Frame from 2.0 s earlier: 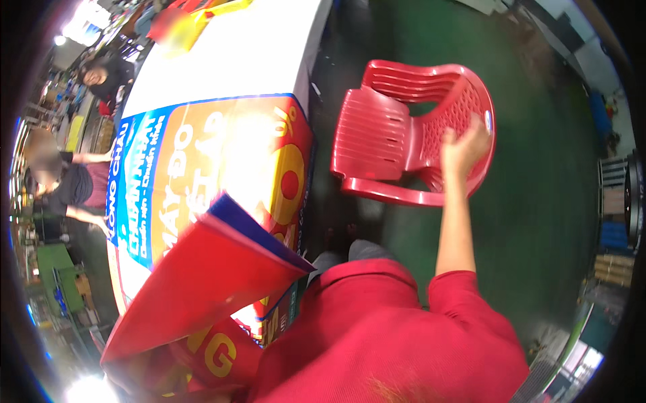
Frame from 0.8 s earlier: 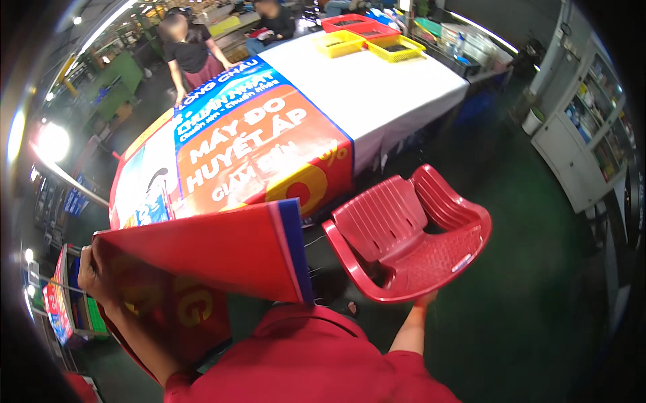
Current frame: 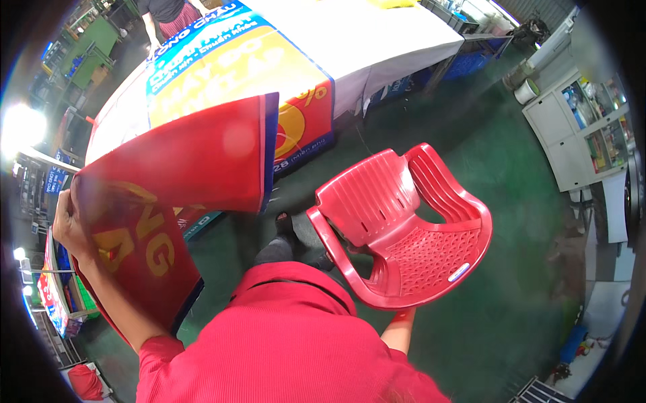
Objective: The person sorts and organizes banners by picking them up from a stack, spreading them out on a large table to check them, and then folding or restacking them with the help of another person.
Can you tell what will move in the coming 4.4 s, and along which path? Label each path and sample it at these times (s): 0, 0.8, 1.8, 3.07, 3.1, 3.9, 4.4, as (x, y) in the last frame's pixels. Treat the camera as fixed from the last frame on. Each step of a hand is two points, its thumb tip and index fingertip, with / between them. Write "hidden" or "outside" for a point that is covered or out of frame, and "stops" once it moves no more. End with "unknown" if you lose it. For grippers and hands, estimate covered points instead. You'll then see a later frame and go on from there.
stack of red plastic chairs: (399, 230) (380, 199) stops
red, yellow and blue "CAM KẾT KHÔNG TĂNG GIÁ" banner: (167, 191) (205, 99) (243, 56) (240, 53) (240, 51) (224, 42) (222, 40)
left hand: (73, 187)/(74, 190) (117, 64)/(114, 70) (172, 85)/(172, 86) (188, 104)/(185, 114) (188, 104)/(184, 114) (194, 58)/(190, 55) (193, 58)/(190, 48)
right hand: (425, 275)/(423, 270) (396, 208)/(413, 192) (334, 22)/(337, 12) (309, 5)/outside (305, 5)/outside (187, 42)/(178, 48) (194, 40)/(190, 48)

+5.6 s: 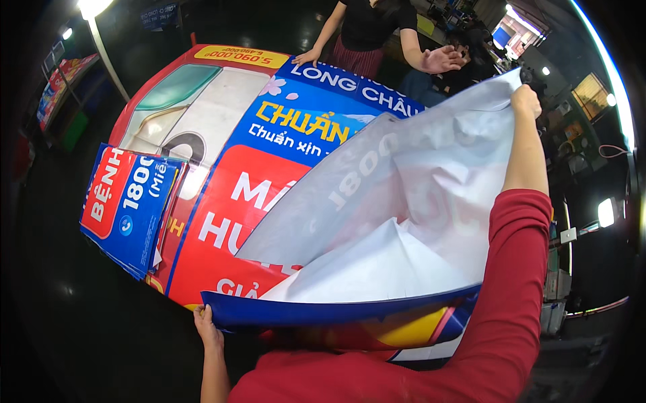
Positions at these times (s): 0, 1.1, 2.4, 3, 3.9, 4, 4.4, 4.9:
red, yellow and blue "CAM KẾT KHÔNG TĂNG GIÁ" banner: (394, 222) (382, 263) (440, 274) (498, 339) (485, 315) (490, 323) (472, 291) (455, 261)
left hand: (206, 305)/(204, 303) (315, 320)/(311, 319) (453, 380)/(454, 375) (469, 378)/(470, 369) (474, 357)/(477, 345) (460, 354)/(460, 345) (431, 354)/(429, 350) (423, 366)/(424, 364)
right hand: (521, 91)/(523, 93) (464, 318)/(471, 305) (411, 344)/(405, 331) (522, 330)/(522, 324) (461, 353)/(457, 350) (460, 355)/(456, 353) (497, 289)/(497, 285) (473, 234)/(478, 235)

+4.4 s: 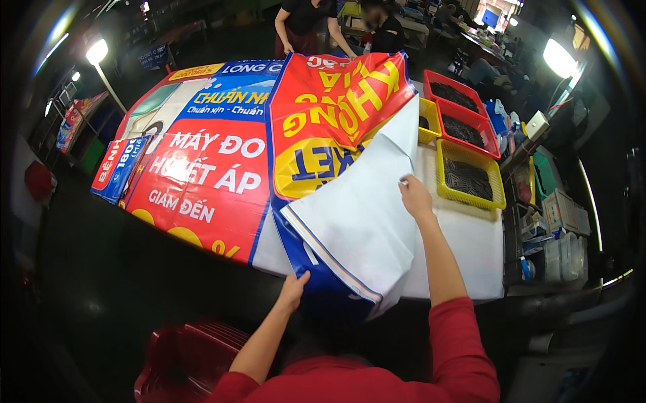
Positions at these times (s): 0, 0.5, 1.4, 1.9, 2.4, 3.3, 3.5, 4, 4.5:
red, yellow and blue "CAM KẾT KHÔNG TĂNG GIÁ" banner: (343, 181) (341, 170) (378, 203) (350, 192) (364, 187) (379, 186) (379, 191) (361, 204) (340, 208)
left hand: (307, 270)/(311, 269) (305, 292)/(312, 293) (235, 244)/(239, 250) (194, 253)/(199, 258) (238, 272)/(241, 271) (238, 275)/(242, 276) (232, 273)/(232, 273) (229, 258)/(227, 254) (202, 271)/(201, 270)
right hand: (402, 187)/(404, 182) (373, 142)/(384, 144) (506, 212)/(507, 209) (477, 208)/(475, 201) (506, 217)/(507, 211) (509, 225)/(511, 220) (502, 247)/(503, 242) (485, 268)/(488, 264) (452, 282)/(452, 279)

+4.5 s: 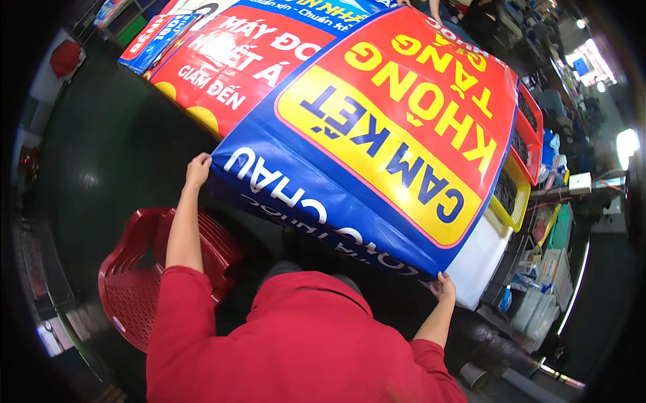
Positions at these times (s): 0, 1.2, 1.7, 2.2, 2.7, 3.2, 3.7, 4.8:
red, yellow and blue "CAM KẾT KHÔNG TĂNG GIÁ" banner: (373, 146) (383, 155) (394, 130) (445, 139) stops
red, yellow and blue "CHUYÊN THUỐC TIM MẠCH" banner: (156, 38) (156, 38) (156, 38) (156, 38) (156, 38) (156, 38) (143, 27) (241, 48)
left hand: (210, 155)/(209, 154) (238, 140)/(233, 141) (242, 149)/(243, 144) (171, 202)/(170, 199) (140, 166)/(141, 165) (121, 146)/(123, 145) (116, 87)/(120, 87) outside
right hand: (439, 271)/(440, 269) (435, 282)/(434, 283) (437, 259)/(441, 261) (250, 143)/(254, 140) (152, 70)/(154, 70) (154, 72)/(151, 61) (144, 18)/(145, 18) (332, 176)/(353, 172)

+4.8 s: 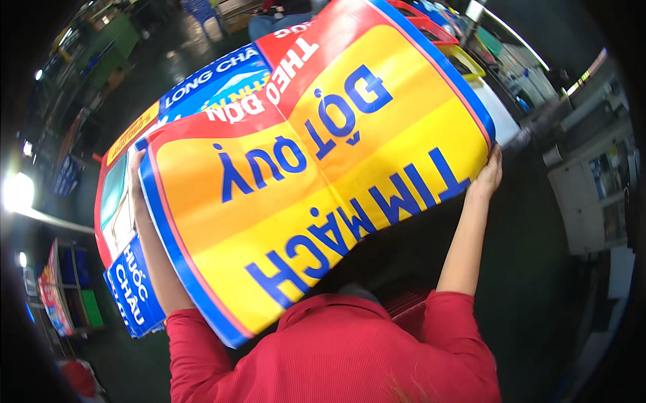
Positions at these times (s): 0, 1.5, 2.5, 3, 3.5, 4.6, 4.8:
red, yellow and blue "CHUYÊN THUỐC TIM MẠCH" banner: (313, 176) (411, 138) (353, 69) (326, 115) (411, 70) (535, 141) (538, 148)
left hand: (142, 151)/(155, 150) (476, 95)/(462, 81) unknown
right hand: (496, 147)/(487, 140) (482, 84)/(467, 63) (422, 14)/(420, 11) outside (446, 1)/outside (532, 147)/(528, 142) (534, 143)/(531, 139)

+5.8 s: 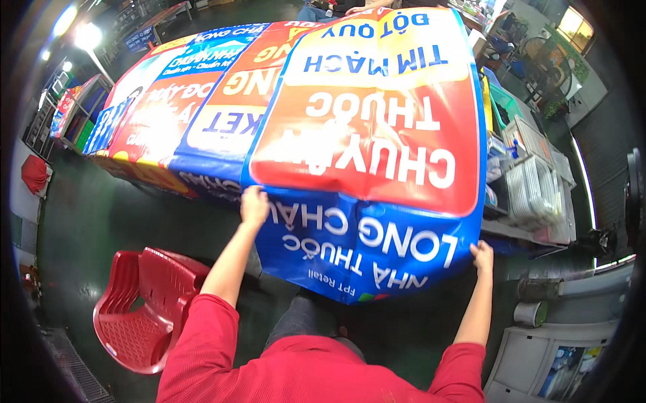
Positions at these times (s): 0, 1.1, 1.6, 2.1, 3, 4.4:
red, yellow and blue "CHUYÊN THUỐC TIM MẠCH" banner: (363, 151) (373, 126) (368, 136) (362, 135) (377, 143) (379, 90)
left hand: (264, 193)/(262, 189) (237, 126)/(239, 128) (232, 138)/(234, 138) (221, 127)/(223, 131) (224, 152)/(223, 156) (221, 270)/(222, 274)
right hand: (471, 245)/(472, 245) (487, 223)/(478, 229) (467, 222)/(463, 230) (444, 231)/(444, 239) (489, 205)/(489, 223) (311, 241)/(315, 239)

